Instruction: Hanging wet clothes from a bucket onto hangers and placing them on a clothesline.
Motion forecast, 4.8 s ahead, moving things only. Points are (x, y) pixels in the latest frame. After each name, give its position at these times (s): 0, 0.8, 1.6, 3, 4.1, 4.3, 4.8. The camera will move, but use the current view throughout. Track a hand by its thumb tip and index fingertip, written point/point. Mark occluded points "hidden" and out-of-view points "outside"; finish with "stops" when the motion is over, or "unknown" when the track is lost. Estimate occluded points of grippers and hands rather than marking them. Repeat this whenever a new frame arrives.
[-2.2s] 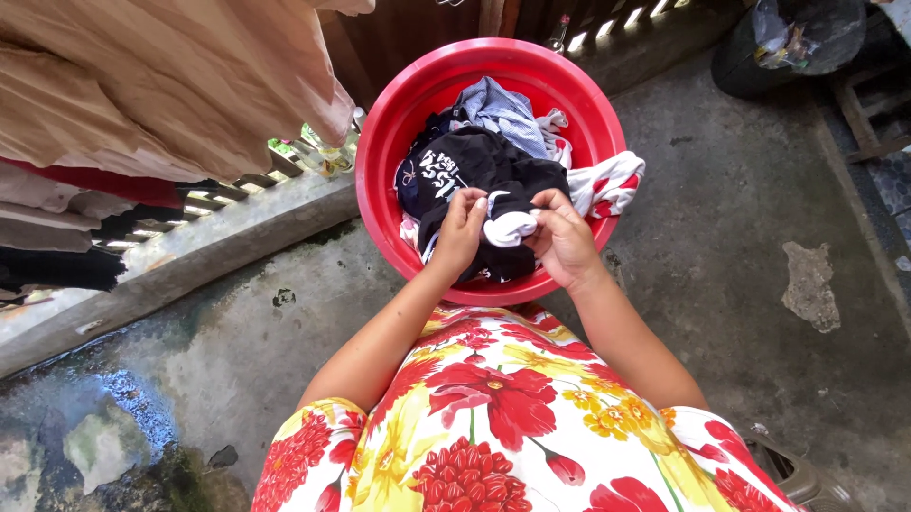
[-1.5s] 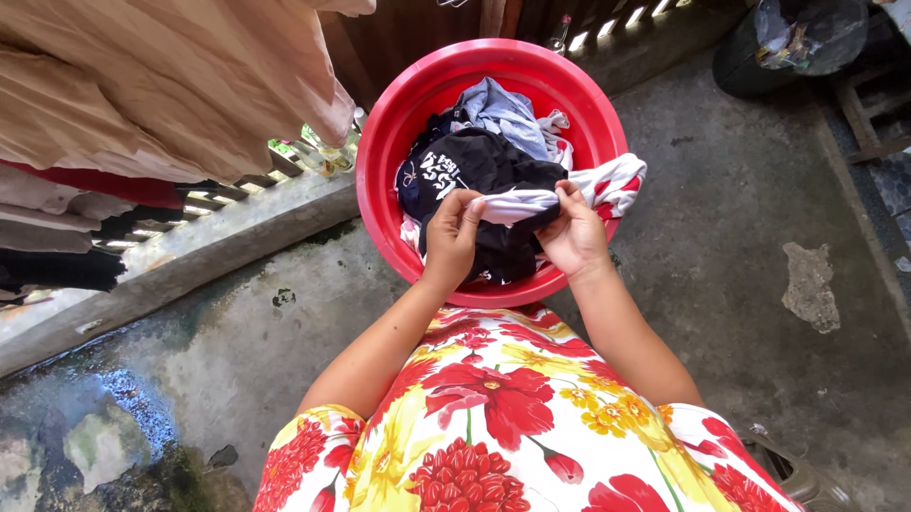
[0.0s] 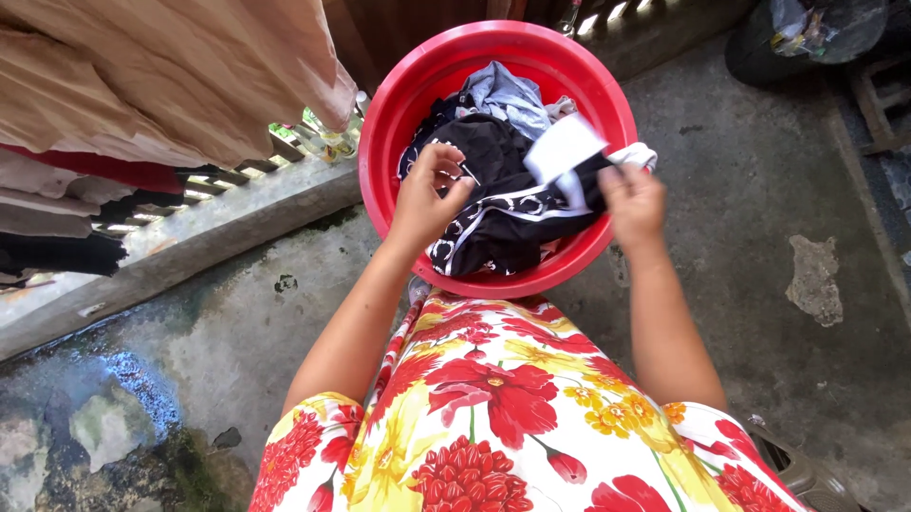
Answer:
black T-shirt with white print and trim: (501, 196) (494, 195) (483, 162) (497, 192) (493, 197) (493, 199) (482, 196)
left hand: (469, 182)/(458, 157) (510, 278)/(511, 258) (412, 180)/(418, 161) (465, 218)/(458, 219) (437, 191)/(433, 195) (451, 218)/(428, 196) (486, 220)/(492, 216)
right hand: (608, 176)/(600, 174) (516, 193)/(495, 159) (575, 113)/(565, 89) (539, 216)/(540, 207) (564, 165)/(567, 165) (533, 202)/(542, 186) (529, 241)/(528, 234)

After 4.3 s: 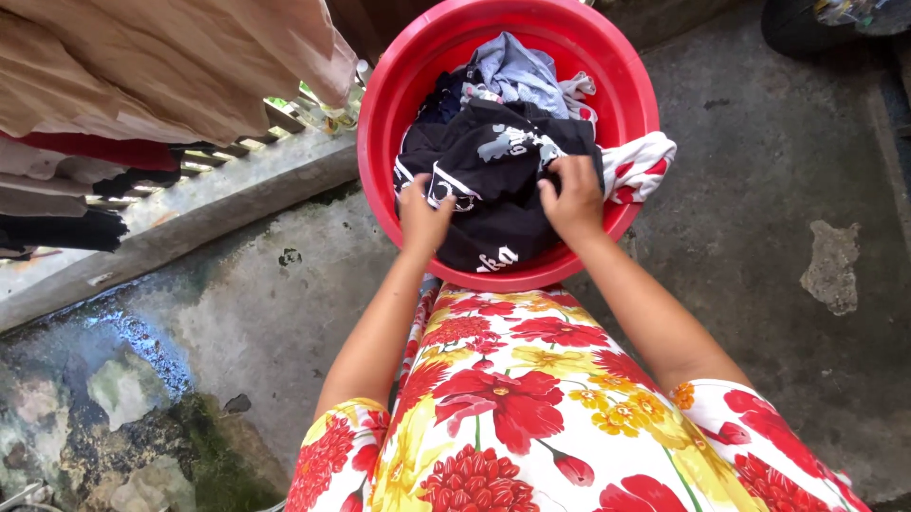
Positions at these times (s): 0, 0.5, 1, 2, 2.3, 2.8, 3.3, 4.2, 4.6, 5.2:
black T-shirt with white print and trim: (498, 182) (487, 175) (471, 171) (494, 164) (472, 200) (488, 200) (495, 200) (493, 188) (487, 187) (499, 200)
left hand: (453, 200)/(429, 176) (490, 200)/(496, 196) (492, 195)/(492, 197) (441, 155)/(445, 158) (428, 171)/(433, 169) (455, 209)/(446, 188) (489, 205)/(489, 207) (499, 200)/(508, 210) (525, 235)/(525, 247) (495, 212)/(503, 202)
right hand: (541, 186)/(551, 170) (535, 225)/(534, 217) (517, 238)/(510, 234) (502, 222)/(503, 215) (507, 198)/(489, 194) (525, 217)/(524, 217) (572, 228)/(561, 229) (515, 219)/(509, 210) (504, 224)/(501, 223) (549, 248)/(546, 245)

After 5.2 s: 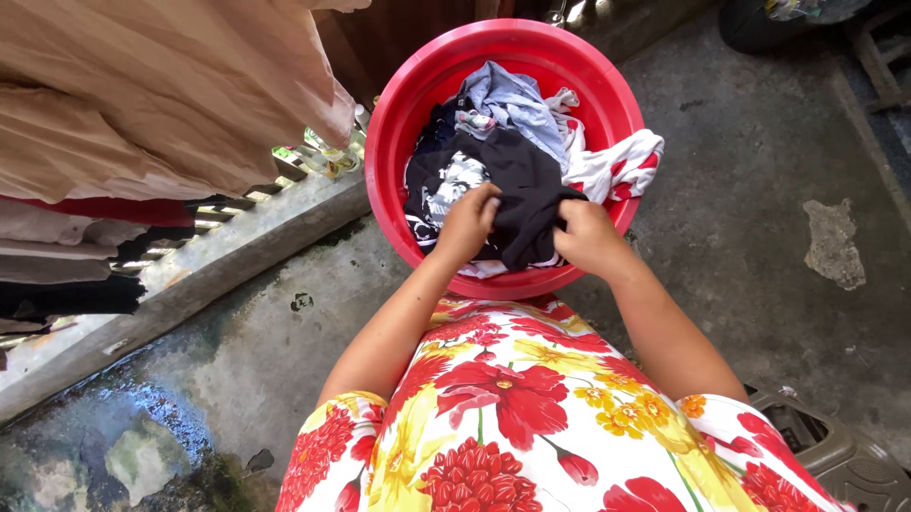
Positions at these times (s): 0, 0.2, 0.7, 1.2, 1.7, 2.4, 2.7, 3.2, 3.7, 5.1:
black T-shirt with white print and trim: (498, 192) (502, 193) (505, 190) (482, 187) (485, 185) (481, 182) (485, 184) stops
left hand: (496, 205)/(502, 196) (453, 183)/(457, 179) (450, 175)/(444, 172) (494, 194)/(500, 186) (489, 197)/(491, 191) (485, 199)/(492, 188) (483, 204)/(488, 194) (494, 214)/(503, 208) (500, 204)/(507, 194) (486, 222)/(503, 205)
right hand: (550, 229)/(548, 228) (592, 196)/(589, 190) (606, 176)/(603, 171) (524, 225)/(524, 231) (550, 199)/(543, 186) (524, 206)/(534, 177) (537, 208)/(536, 189) (539, 196)/(538, 185) (543, 199)/(549, 178) (531, 212)/(539, 200)

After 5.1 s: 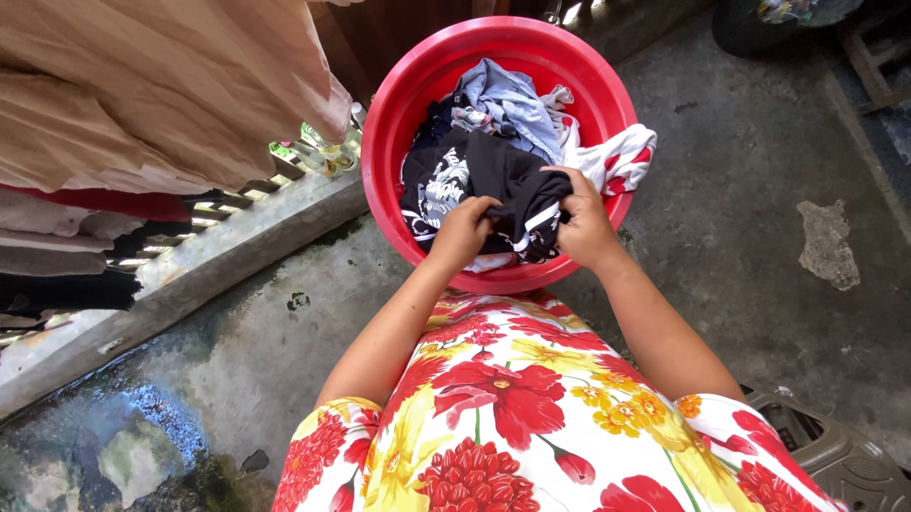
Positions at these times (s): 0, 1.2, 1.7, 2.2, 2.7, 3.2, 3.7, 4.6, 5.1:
left hand: (486, 223)/(503, 207) (508, 183)/(512, 191) (507, 195)/(514, 202) (503, 200)/(502, 204) (501, 199)/(509, 191) (508, 216)/(507, 195) (514, 221)/(522, 213) (475, 206)/(479, 200) (489, 189)/(488, 185)
right hand: (531, 214)/(539, 202) (551, 198)/(537, 185) (534, 201)/(537, 195) (558, 185)/(562, 180) (538, 197)/(543, 176) (545, 194)/(545, 185) (536, 183)/(538, 185) (577, 190)/(578, 184) (569, 186)/(574, 177)

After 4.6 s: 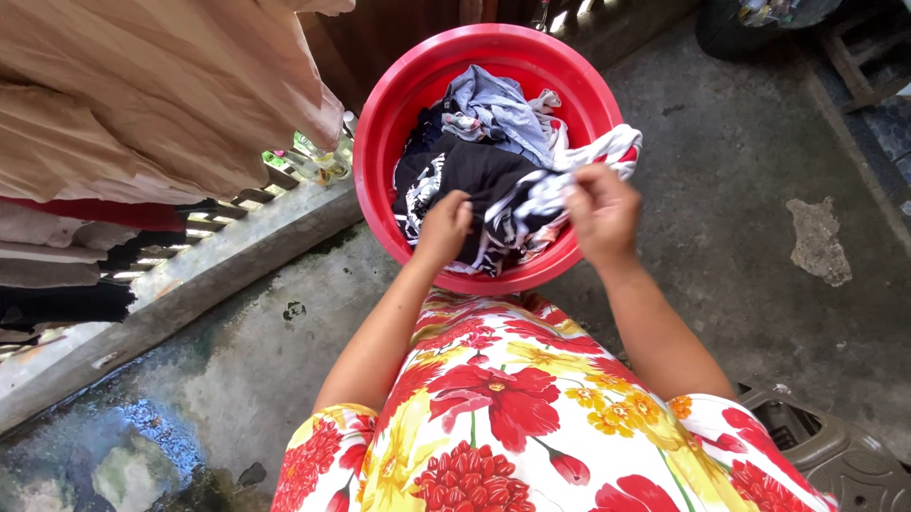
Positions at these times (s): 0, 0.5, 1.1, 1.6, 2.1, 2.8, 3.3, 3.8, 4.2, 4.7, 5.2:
black T-shirt with white print and trim: (480, 191) (478, 195) (474, 195) (469, 194) (468, 192) (464, 192) (462, 190) (465, 194) (461, 206) (457, 195) (546, 128)
left hand: (470, 208)/(474, 202) (483, 190)/(482, 186) (502, 215)/(512, 203) (509, 203)/(510, 207) (523, 218)/(511, 192) (517, 217)/(507, 201) (503, 209)/(497, 182) (467, 250)/(434, 214) (464, 259)/(458, 247) (504, 172)/(505, 165) (427, 97)/(431, 68)
right hand: (570, 190)/(570, 184) (562, 186)/(567, 177) (555, 193)/(553, 184) (525, 209)/(531, 199) (553, 195)/(560, 185) (536, 205)/(537, 200) (560, 184)/(571, 181) (598, 170)/(611, 129) (512, 272)/(504, 242) (504, 229)/(508, 232) (694, 78)/(721, 83)

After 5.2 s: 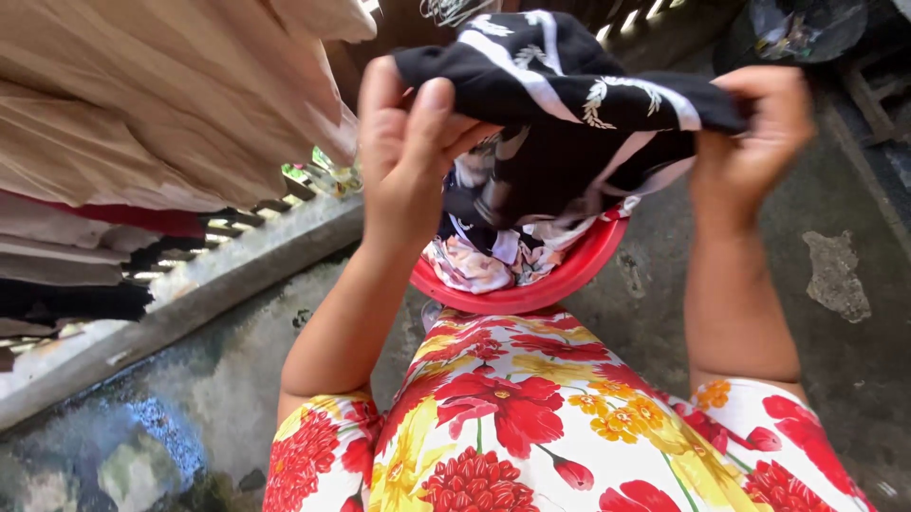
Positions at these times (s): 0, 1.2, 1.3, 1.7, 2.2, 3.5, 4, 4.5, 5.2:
black T-shirt with white print and trim: (548, 128) (534, 205) (547, 202) (550, 225) (519, 202) (401, 179) (468, 194) (502, 236) (509, 238)
left hand: (438, 92)/(442, 67) (471, 138)/(465, 119) (472, 153)/(473, 140) (624, 188)/(618, 82) (552, 71)/(550, 45) (203, 189)/(183, 149) (344, 174)/(337, 161) (422, 224)/(418, 219) (467, 118)/(450, 104)
right hand: (688, 87)/(714, 92) (648, 177)/(630, 159) (678, 144)/(678, 137) (623, 136)/(602, 106) (557, 224)/(564, 198) (585, 140)/(558, 101) (610, 114)/(591, 84) (564, 198)/(566, 195) (580, 125)/(580, 91)

